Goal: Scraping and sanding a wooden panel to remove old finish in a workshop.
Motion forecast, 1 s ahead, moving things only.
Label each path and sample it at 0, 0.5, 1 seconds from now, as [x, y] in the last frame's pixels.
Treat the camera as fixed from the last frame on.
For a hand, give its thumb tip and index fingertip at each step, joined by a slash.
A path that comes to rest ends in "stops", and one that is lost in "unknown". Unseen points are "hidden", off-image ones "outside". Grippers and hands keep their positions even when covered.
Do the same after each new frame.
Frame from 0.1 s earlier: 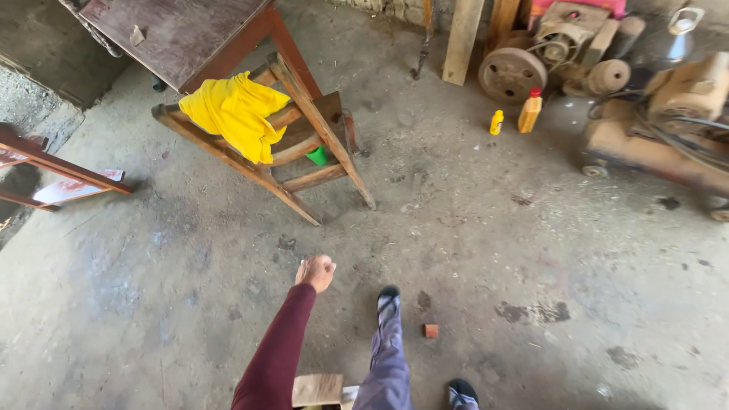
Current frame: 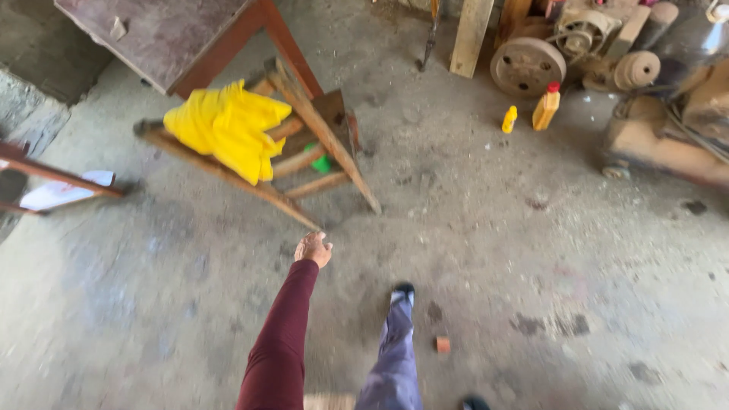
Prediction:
small green plastic cup: [319, 159] [317, 211] hidden
left hand: [330, 243]/[322, 234] [317, 221]/[309, 195] [313, 225]/[308, 204]

